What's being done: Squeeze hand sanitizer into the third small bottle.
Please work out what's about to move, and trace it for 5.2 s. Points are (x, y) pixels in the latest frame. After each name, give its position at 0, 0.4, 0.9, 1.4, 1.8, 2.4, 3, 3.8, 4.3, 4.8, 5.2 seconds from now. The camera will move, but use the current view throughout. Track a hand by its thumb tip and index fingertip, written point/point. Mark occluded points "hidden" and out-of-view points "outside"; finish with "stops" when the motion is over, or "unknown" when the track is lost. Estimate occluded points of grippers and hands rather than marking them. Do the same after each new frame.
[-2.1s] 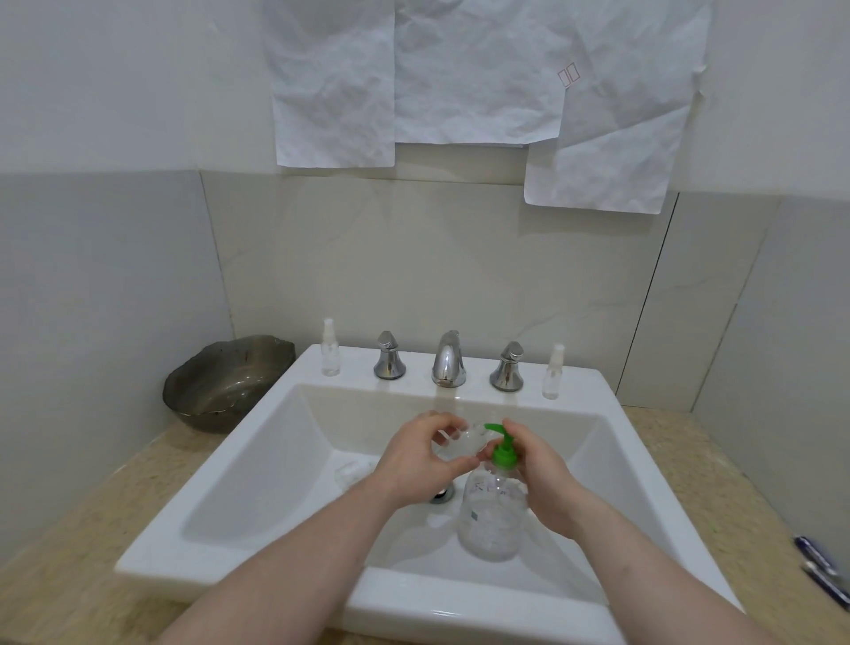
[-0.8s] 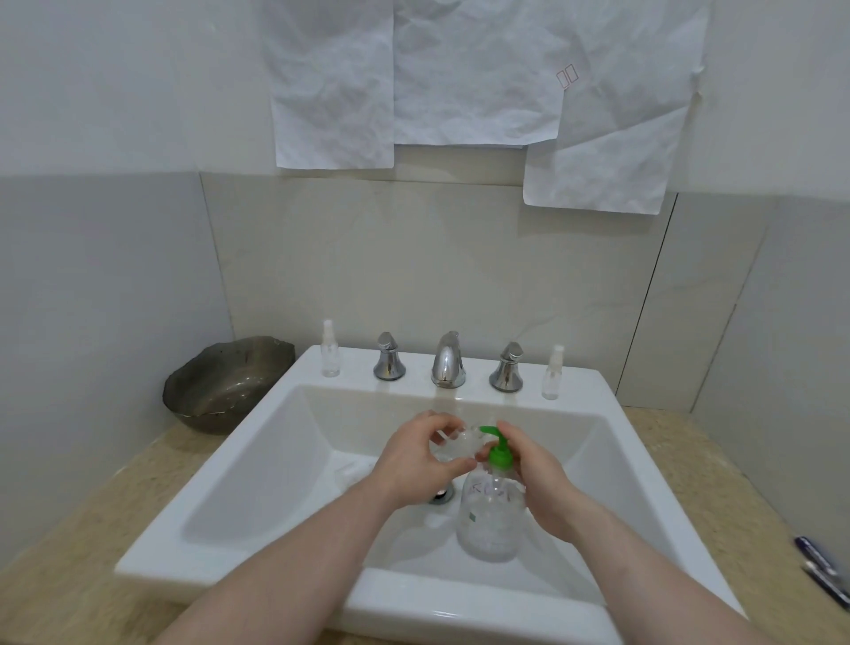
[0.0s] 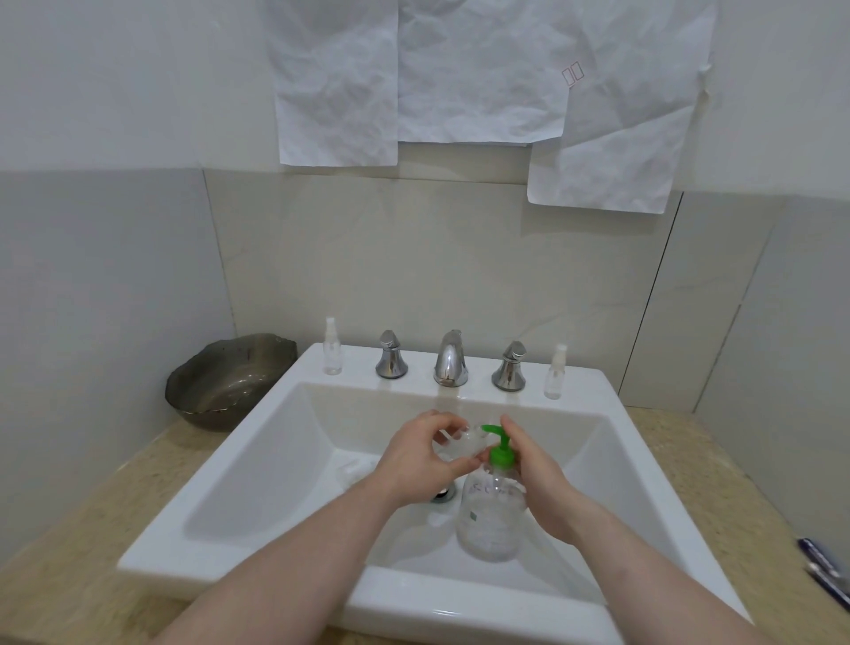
left hand: (483, 459)/(470, 430) (484, 459)/(469, 430) (479, 460)/(469, 429) (487, 454)/(469, 428) (488, 456)/(470, 424) (470, 454)/(470, 421) (470, 456)/(470, 421) (481, 455)/(471, 424) (466, 452)/(467, 417) (478, 451)/(470, 417) (490, 449)/(473, 416)

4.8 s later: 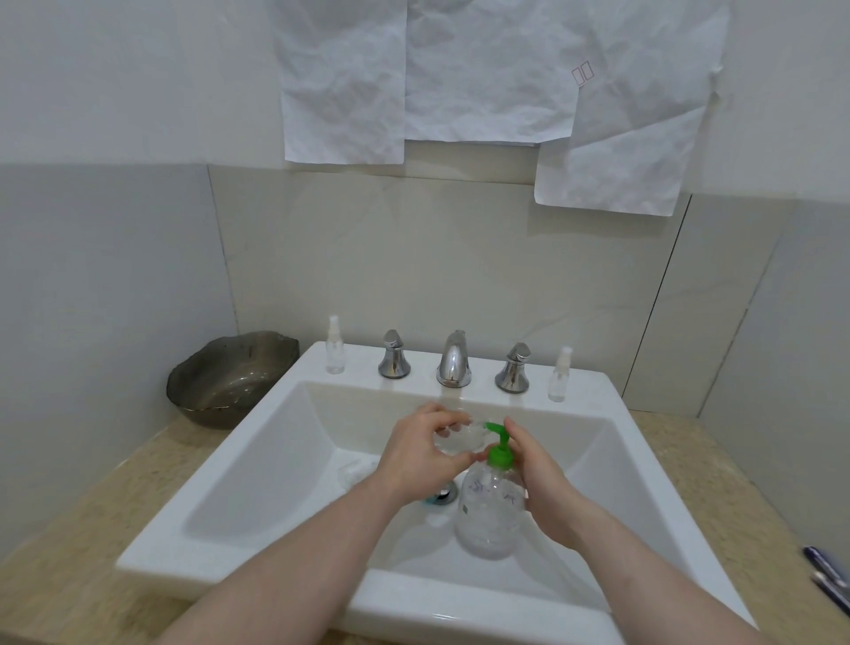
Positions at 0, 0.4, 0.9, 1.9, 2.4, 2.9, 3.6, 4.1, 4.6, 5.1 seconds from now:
left hand: (481, 453)/(473, 419) (494, 451)/(477, 418) (495, 452)/(477, 419) (497, 450)/(476, 419) (499, 450)/(480, 420) (493, 451)/(475, 418) (486, 452)/(472, 418) (487, 453)/(472, 418) (489, 454)/(478, 419) (497, 449)/(478, 419)
right hand: (502, 421)/(477, 447) (499, 425)/(476, 442) (500, 425)/(478, 441) (503, 422)/(480, 443) (503, 425)/(489, 446) (501, 419)/(477, 437) (507, 414)/(475, 435) (499, 419)/(477, 435) (506, 429)/(496, 452) (498, 425)/(487, 447)

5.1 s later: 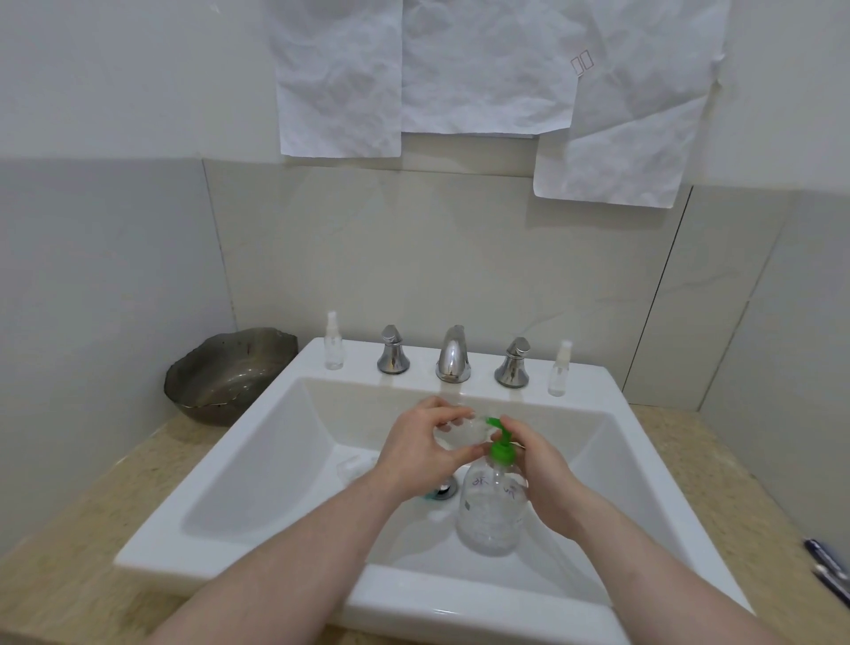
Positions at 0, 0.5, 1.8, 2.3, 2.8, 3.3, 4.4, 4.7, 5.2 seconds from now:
left hand: (497, 444)/(478, 414) (479, 450)/(473, 414) (477, 445)/(473, 413) (465, 445)/(476, 411) (440, 448)/(449, 418) (437, 450)/(447, 418) stops
right hand: (497, 420)/(487, 442) (495, 424)/(475, 434) (489, 425)/(467, 458) (484, 428)/(472, 460) stops

